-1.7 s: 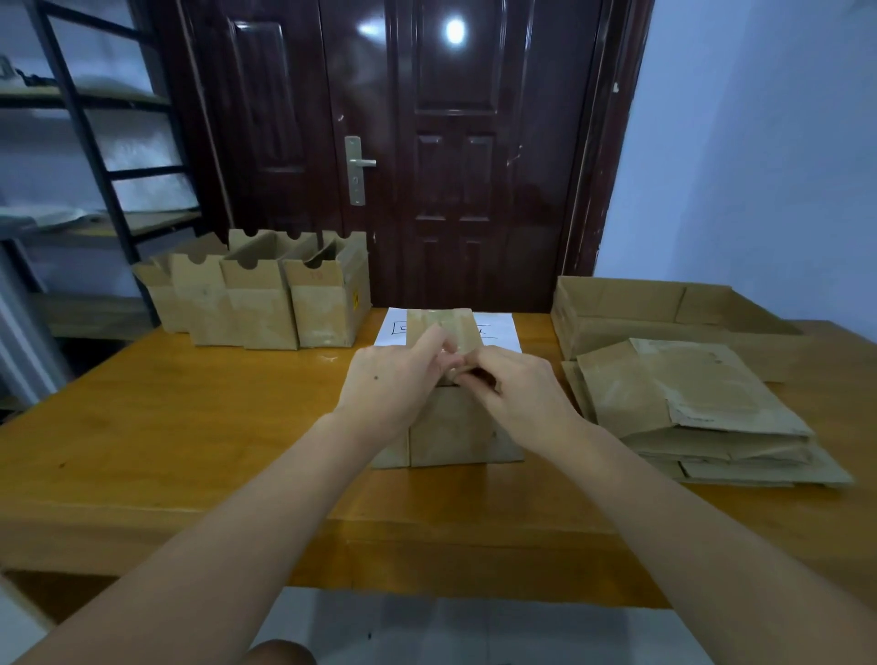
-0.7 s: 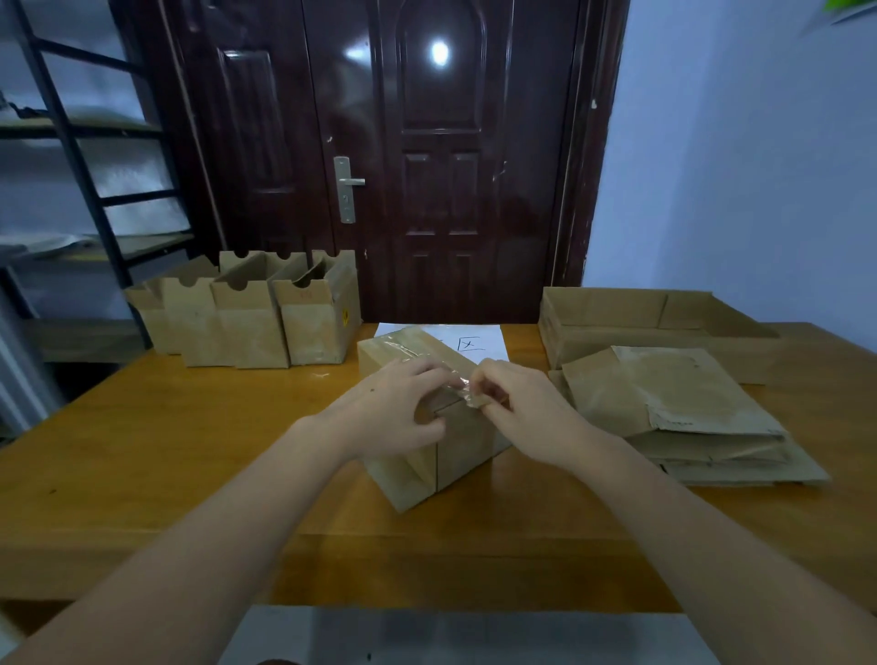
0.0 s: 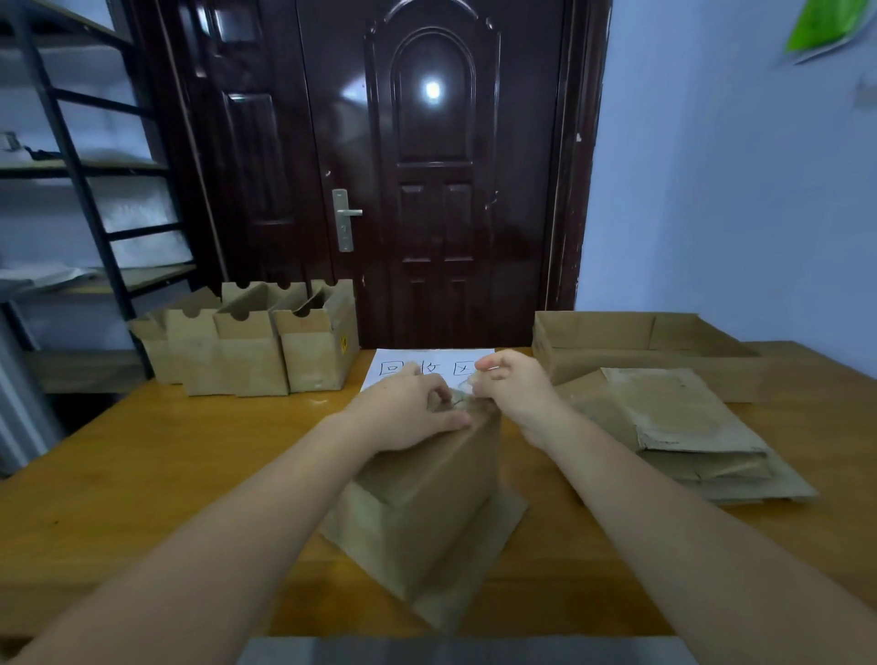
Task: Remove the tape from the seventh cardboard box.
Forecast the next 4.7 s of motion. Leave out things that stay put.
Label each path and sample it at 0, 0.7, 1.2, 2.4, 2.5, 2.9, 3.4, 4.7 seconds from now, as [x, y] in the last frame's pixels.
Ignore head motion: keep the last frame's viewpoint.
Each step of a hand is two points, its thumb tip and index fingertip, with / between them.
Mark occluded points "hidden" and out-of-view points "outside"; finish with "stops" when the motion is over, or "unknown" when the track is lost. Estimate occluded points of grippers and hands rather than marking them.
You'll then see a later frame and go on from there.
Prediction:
plain brown cardboard box: [425, 487] [453, 505] [456, 505] [462, 507] [462, 507] [463, 506] [461, 504] [458, 478]
strip of clear packing tape: [463, 398] [460, 442] [459, 443] [460, 442] [461, 445] [456, 428] [460, 441] [463, 441]
left hand: [471, 415]/[450, 402] [455, 381]/[449, 385] [444, 384]/[446, 393] [448, 390]/[453, 393] [450, 392]/[458, 402] [446, 388]/[437, 415] [448, 410]/[449, 421] [464, 434]/[457, 416]
right hand: [471, 386]/[476, 370] [464, 377]/[454, 387] [459, 381]/[452, 374] [458, 394]/[455, 397] [463, 390]/[461, 401] [453, 416]/[450, 398] [451, 419]/[448, 397] [474, 418]/[464, 422]

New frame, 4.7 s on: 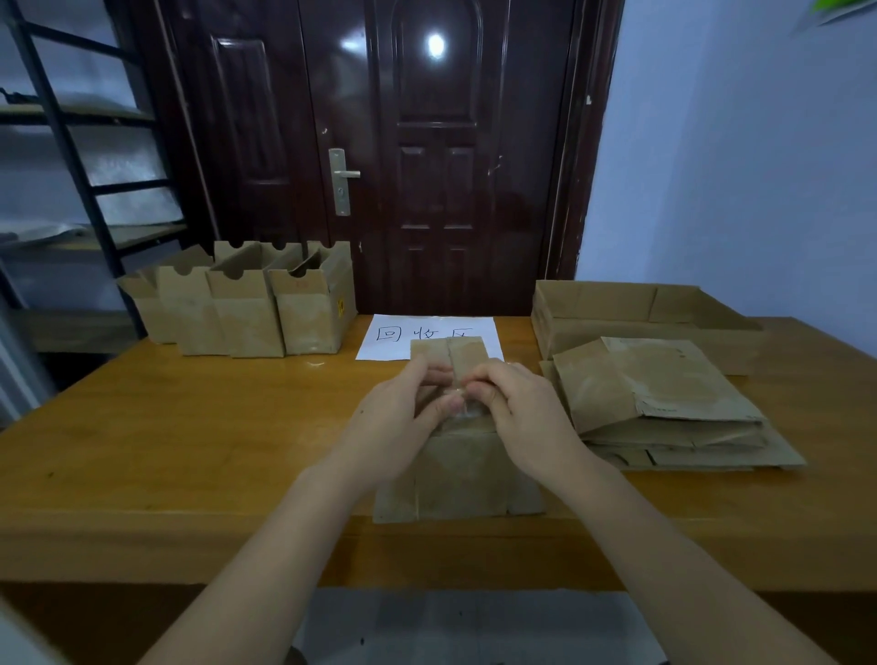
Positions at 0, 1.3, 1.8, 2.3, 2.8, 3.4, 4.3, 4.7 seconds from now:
plain brown cardboard box: [456, 439] [462, 434] [465, 430] [459, 427] [460, 425] [454, 422] [452, 418] [448, 411]
strip of clear packing tape: [462, 403] [478, 415] [486, 419] [489, 437] [488, 431] [476, 433] [481, 451] [468, 432]
left hand: [464, 396]/[457, 379] [463, 404]/[461, 409] [474, 415]/[469, 421] [472, 437]/[474, 440] [474, 436]/[472, 440] [468, 443]/[475, 433] [467, 441]/[465, 445] [469, 434]/[462, 438]
right hand: [474, 381]/[464, 384] [478, 421]/[483, 403] [486, 434]/[486, 408] [490, 451]/[496, 441] [484, 459]/[490, 423] [492, 439]/[488, 425] [479, 470]/[477, 443] [479, 444]/[466, 412]

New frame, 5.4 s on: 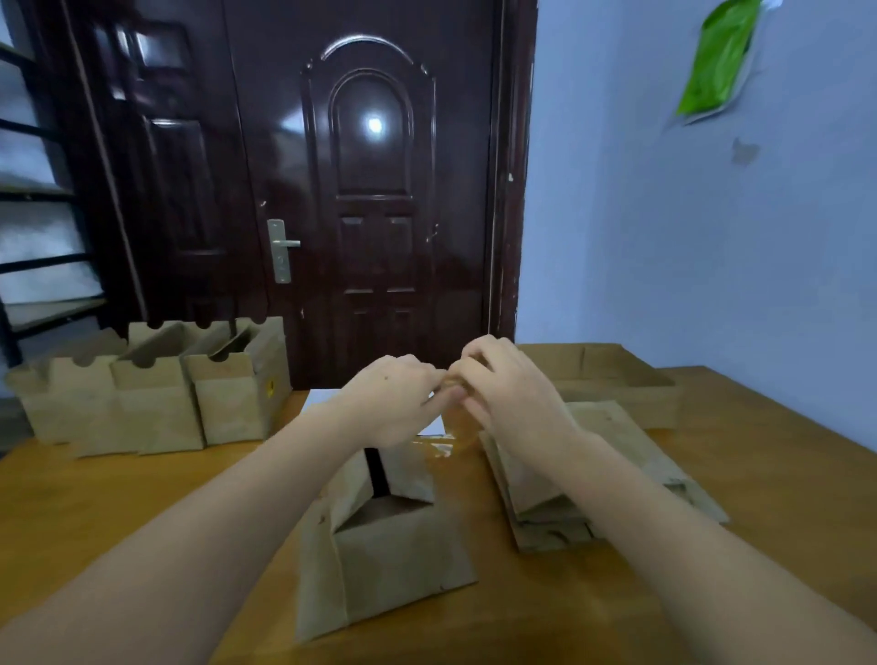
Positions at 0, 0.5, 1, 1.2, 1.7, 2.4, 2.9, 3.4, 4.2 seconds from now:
plain brown cardboard box: [384, 524] [384, 524] [384, 524] [389, 506] [385, 499] [371, 497] [362, 475] [377, 484] [376, 489]
strip of clear packing tape: [449, 381] [510, 383] hidden hidden hidden hidden hidden hidden hidden
left hand: [459, 383]/[435, 402] [476, 389]/[460, 367] [393, 406]/[384, 379] [365, 429]/[382, 416] [328, 462]/[331, 428] [285, 519]/[314, 440] [291, 495]/[312, 458] [332, 560]/[350, 458] [281, 500]/[257, 459]
right hand: [464, 391]/[458, 378] [530, 375]/[514, 363] [440, 395]/[427, 365] [402, 439]/[380, 402] [405, 472]/[411, 421] [389, 542]/[425, 482] [400, 498]/[403, 405] [425, 491]/[393, 462] [430, 487]/[454, 433]

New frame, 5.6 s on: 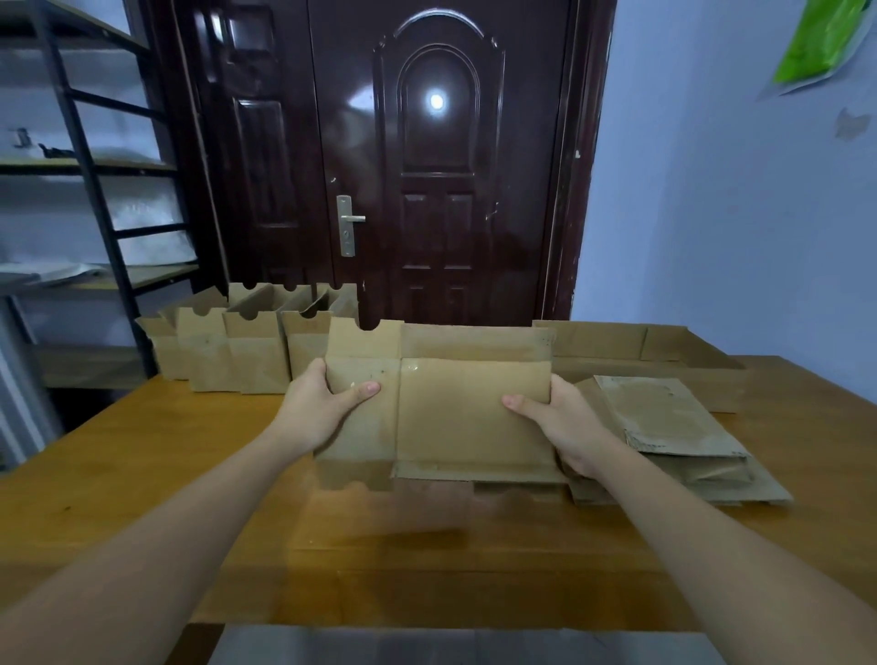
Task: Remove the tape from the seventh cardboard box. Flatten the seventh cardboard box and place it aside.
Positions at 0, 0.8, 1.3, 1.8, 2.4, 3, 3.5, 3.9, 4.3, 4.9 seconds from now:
plain brown cardboard box: [438, 409] [443, 479] [441, 500] [490, 396] [622, 452] [623, 466] [622, 465] [622, 458] [658, 409] [658, 409]
left hand: [377, 381]/[346, 367] [376, 516]/[372, 422] [366, 531]/[373, 464] [442, 429]/[424, 364] [607, 451]/[567, 403] [634, 464]/[600, 408] [632, 466]/[599, 414] [634, 455]/[603, 401] [534, 394]/[523, 370] [307, 346]/[295, 323]
right hand: [501, 396]/[514, 378] [512, 525]/[501, 421] [503, 530]/[494, 438] [571, 423]/[561, 343] [720, 471]/[711, 433] [664, 457]/[664, 407] [663, 467]/[665, 424] [666, 457]/[665, 422] [552, 384]/[545, 357] [339, 343]/[340, 315]

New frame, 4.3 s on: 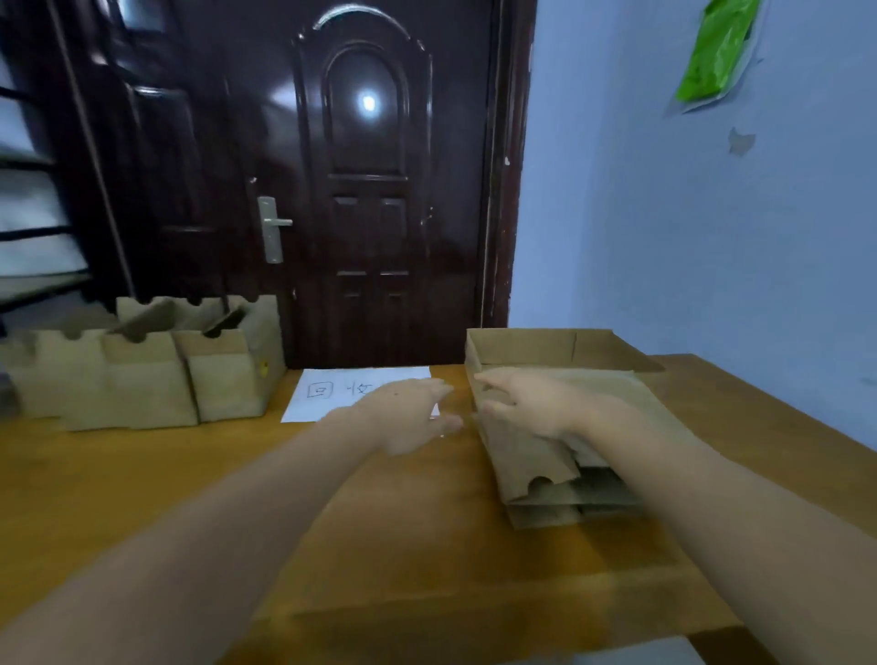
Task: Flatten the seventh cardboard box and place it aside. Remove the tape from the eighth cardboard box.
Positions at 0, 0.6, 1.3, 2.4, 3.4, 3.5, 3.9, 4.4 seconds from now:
cardboard box with yellow sticker: [234, 359] [234, 359] [244, 378] [314, 473] [312, 473] [313, 474] [315, 485] [308, 468]
left hand: [461, 415]/[451, 387] [201, 373]/[188, 346] [221, 374]/[216, 346] [326, 397]/[331, 382] [238, 505]/[239, 414] [241, 513]/[238, 407] [251, 506]/[239, 423] [177, 560]/[160, 462]
right hand: [480, 402]/[473, 373] [242, 368]/[245, 335] [258, 360]/[260, 364] [415, 357]/[393, 344] [369, 466]/[361, 399] [370, 474]/[362, 398] [364, 478]/[362, 407] [407, 487]/[425, 423]

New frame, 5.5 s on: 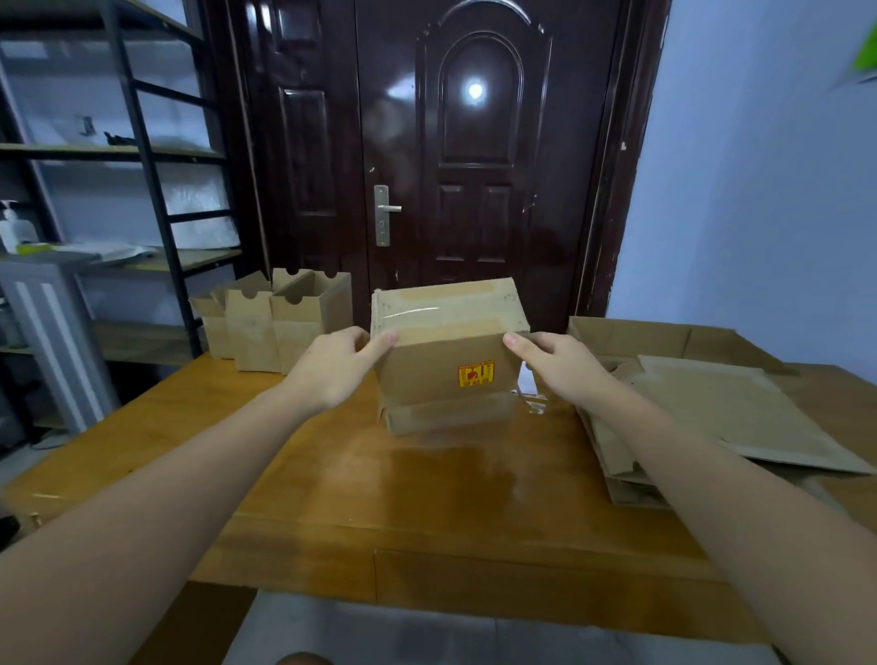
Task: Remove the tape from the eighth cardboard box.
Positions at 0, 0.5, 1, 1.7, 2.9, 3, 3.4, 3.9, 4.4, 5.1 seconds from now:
cardboard box with yellow sticker: [449, 357] [459, 435] [456, 437] [480, 449] stops
left hand: [393, 329]/[373, 340] [415, 386]/[383, 418] [431, 434]/[421, 378] [496, 470]/[482, 410] [483, 459]/[475, 423] [486, 458]/[476, 423] [474, 470]/[477, 420] [460, 467]/[471, 457] [471, 460]/[474, 456] [466, 463]/[469, 442]
right hand: [507, 334]/[506, 346] [509, 372]/[517, 407] [507, 379]/[519, 395] [501, 472]/[490, 411] [491, 476]/[484, 433] [492, 475]/[485, 441] [493, 465]/[487, 452] [492, 472]/[493, 454] [480, 477]/[490, 466] [478, 463]/[484, 461]

